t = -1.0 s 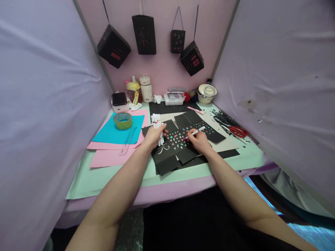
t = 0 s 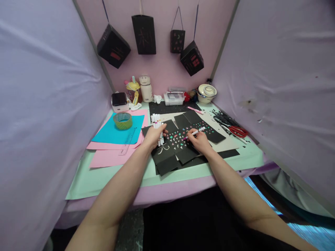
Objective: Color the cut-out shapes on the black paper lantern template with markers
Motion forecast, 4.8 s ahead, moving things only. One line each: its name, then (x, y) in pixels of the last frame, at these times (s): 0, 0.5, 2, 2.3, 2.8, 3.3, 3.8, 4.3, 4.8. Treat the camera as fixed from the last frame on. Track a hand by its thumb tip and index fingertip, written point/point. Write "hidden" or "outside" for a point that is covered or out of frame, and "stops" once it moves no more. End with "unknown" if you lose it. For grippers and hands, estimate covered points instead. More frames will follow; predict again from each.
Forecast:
white marker with pink tip: (196, 132) (196, 132) (198, 132) (201, 131) (186, 130) stops
right hand: (189, 134)/(188, 138) (189, 134)/(188, 138) (191, 132)/(189, 136) (194, 129)/(193, 131) (179, 131)/(179, 134) (179, 134)/(178, 136) stops

